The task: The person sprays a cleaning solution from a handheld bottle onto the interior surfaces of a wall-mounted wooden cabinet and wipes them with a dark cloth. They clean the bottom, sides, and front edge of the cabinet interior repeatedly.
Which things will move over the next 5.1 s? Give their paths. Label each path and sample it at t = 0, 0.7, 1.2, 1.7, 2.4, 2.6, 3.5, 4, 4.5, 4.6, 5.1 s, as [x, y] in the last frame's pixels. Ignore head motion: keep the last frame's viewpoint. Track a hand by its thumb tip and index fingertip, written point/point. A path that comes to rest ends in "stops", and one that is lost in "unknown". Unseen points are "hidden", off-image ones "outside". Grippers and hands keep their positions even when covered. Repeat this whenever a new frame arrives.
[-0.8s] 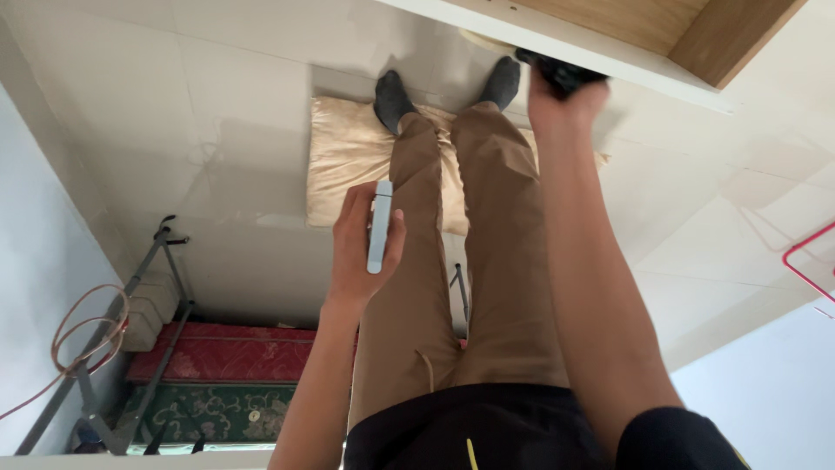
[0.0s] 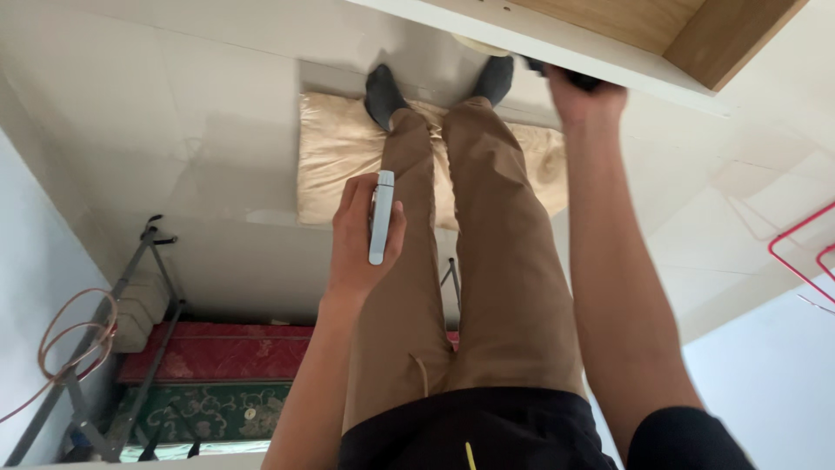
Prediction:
clear spray bottle with pale blue head: [378, 222] [353, 210] [303, 221] [290, 224] [371, 221] [399, 227] [385, 234] [309, 220] [298, 213] [302, 217] [403, 195]
dark plaid cloth: [574, 76] [573, 61] [510, 19] outside [638, 93] [660, 109] [581, 93] [567, 27] outside outside [597, 74]
left hand: [395, 203]/[387, 180] [366, 191]/[354, 169] [315, 206]/[298, 183] [302, 206]/[287, 184] [385, 205]/[379, 183] [413, 211]/[408, 189] [395, 221]/[388, 198] [320, 208]/[310, 187] [310, 199]/[300, 179] [314, 198]/[302, 177] [420, 175]/[408, 148]
right hand: [621, 50]/[603, 25] [598, 65]/[589, 31] unknown

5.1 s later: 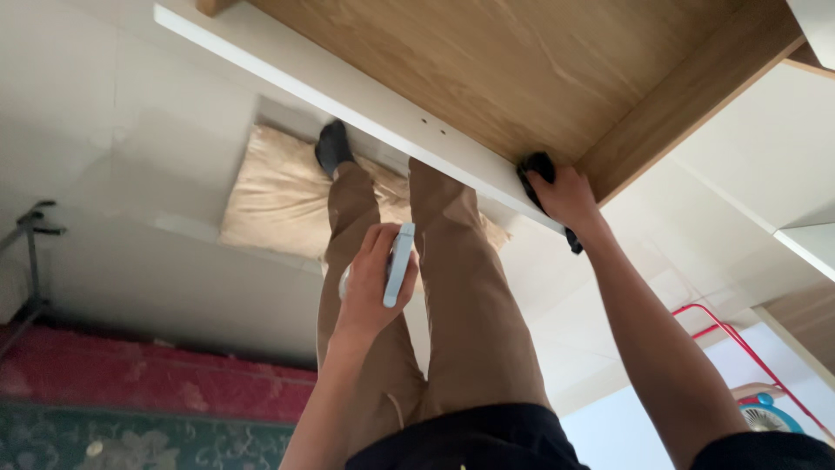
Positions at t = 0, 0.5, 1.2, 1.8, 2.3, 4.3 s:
clear spray bottle with pale blue head: [393, 268] [433, 258] [465, 249] [492, 266] [493, 248] [352, 218]
dark plaid cloth: [540, 183] [401, 87] [478, 141] [558, 182] [561, 160] hidden
left hand: [410, 253]/[403, 229] [450, 244]/[439, 215] [482, 234]/[480, 207] [526, 266]/[526, 223] [545, 234]/[529, 205] [390, 203]/[374, 173]
right hand: [526, 170]/[545, 181] [402, 95]/[410, 92] [473, 138]/[480, 134] [560, 160]/[537, 161] [587, 131]/[562, 131] outside

